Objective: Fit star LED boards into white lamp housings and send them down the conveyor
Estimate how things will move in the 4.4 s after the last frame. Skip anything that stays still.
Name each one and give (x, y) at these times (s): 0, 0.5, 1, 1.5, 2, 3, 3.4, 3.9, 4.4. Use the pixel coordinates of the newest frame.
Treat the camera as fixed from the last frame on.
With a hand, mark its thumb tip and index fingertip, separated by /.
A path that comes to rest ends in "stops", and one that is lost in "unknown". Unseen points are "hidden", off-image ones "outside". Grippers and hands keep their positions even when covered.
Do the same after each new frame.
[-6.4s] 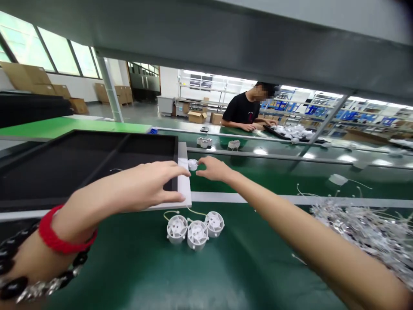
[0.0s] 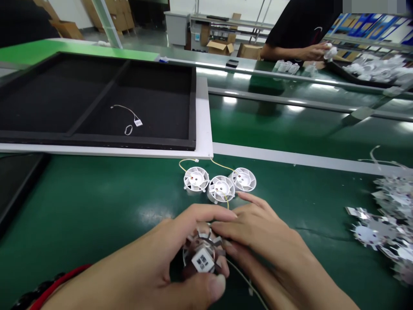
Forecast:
star LED board with wire: (204, 250) (210, 228) (215, 234) (214, 236) (226, 235) (215, 249) (205, 254) stops
left hand: (217, 294)/(232, 221) (215, 240)/(221, 220) (213, 241)/(223, 243) (216, 249)/(216, 246) (204, 257)/(204, 218) (221, 271)/(220, 234) (197, 260)/(208, 244) (199, 275)/(208, 252) (199, 276)/(211, 255)
right hand: (228, 239)/(204, 239) (233, 226)/(214, 238) (219, 237)/(214, 259) (212, 249)/(205, 262) (231, 230)/(240, 265) (215, 247)/(233, 280) (215, 246)/(223, 268) (213, 248)/(223, 269) (216, 251)/(225, 272)

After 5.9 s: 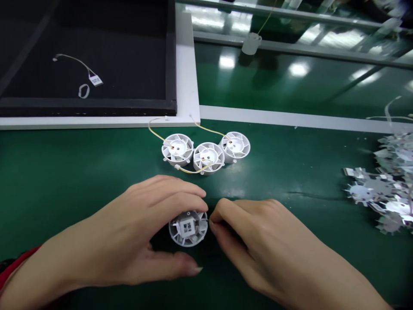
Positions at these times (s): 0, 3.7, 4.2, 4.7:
white round lamp housing: (188, 226) (118, 172) stops
white round lamp housing: (235, 146) hidden (195, 217) (195, 217)
star LED board with wire: (188, 226) (113, 170) stops
right hand: (220, 222)/(230, 245) (329, 180)/(325, 188) unknown

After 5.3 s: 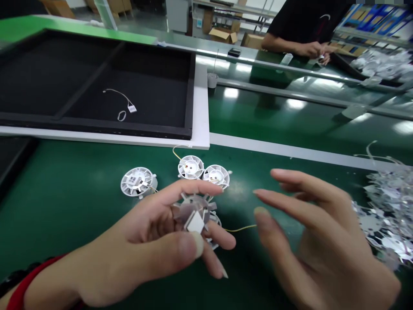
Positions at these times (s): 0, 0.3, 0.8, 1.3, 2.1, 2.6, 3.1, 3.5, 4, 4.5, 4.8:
star LED board with wire: (196, 214) (203, 235) (204, 239) (210, 235) (208, 223) (206, 228) (208, 231) (208, 234) (209, 234) (211, 228) (210, 223)
left hand: (203, 245)/(226, 195) (207, 290)/(233, 217) (213, 296)/(237, 209) (215, 287)/(241, 203) (208, 231)/(200, 242) (210, 226)/(203, 243) (214, 239)/(220, 219) (216, 235)/(207, 236) (218, 259)/(197, 241) (210, 245)/(224, 213) (204, 227)/(213, 209)
right hand: (262, 213)/(250, 200) (237, 224)/(225, 218) (231, 230)/(211, 225) (230, 245)/(222, 246) (217, 253)/(214, 239) (218, 250)/(209, 234) (221, 248)/(213, 240) (220, 241)/(216, 224) (225, 236)/(214, 227) (237, 222)/(222, 220) (233, 222)/(224, 217)

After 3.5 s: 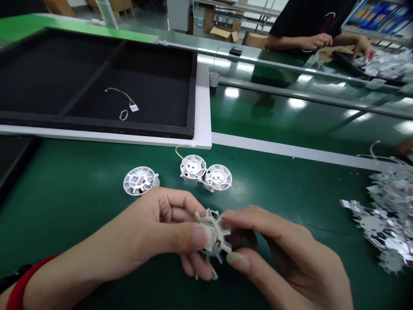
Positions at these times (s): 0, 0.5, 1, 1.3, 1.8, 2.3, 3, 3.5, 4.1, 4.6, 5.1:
white round lamp housing: (215, 231) (215, 231) (206, 229) (209, 228) (208, 230) (208, 232) (209, 229) (209, 229) (209, 226) (210, 232) (213, 240)
star LED board with wire: (213, 234) (213, 234) (215, 227) (213, 223) (213, 231) (211, 232) (211, 229) (209, 228) (208, 228) (208, 220) (209, 227)
left hand: (221, 235)/(212, 236) (222, 259)/(202, 241) (214, 245)/(229, 213) (207, 226)/(216, 209) (203, 238)/(212, 217) (210, 254)/(211, 219) (216, 244)/(215, 222) (208, 239)/(221, 214) (206, 239)/(218, 223) (209, 255)/(217, 211) (208, 267)/(222, 221)
right hand: (224, 241)/(221, 224) (230, 236)/(219, 227) (241, 222)/(226, 219) (237, 222)/(227, 217) (230, 231)/(225, 231) (229, 228)/(220, 227) (232, 227)/(231, 240) (240, 226)/(237, 246) (246, 225)/(235, 243) (250, 229)/(240, 249) (230, 245)/(223, 233)

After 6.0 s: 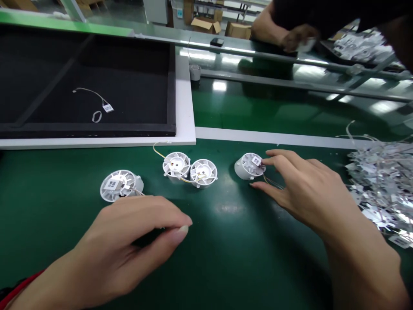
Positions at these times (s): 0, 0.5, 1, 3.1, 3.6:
white round lamp housing: (203, 173) (202, 171) (198, 203) hidden (191, 222)
right hand: (258, 180)/(265, 169) (195, 187)/(193, 176) (218, 212)/(204, 216) unknown

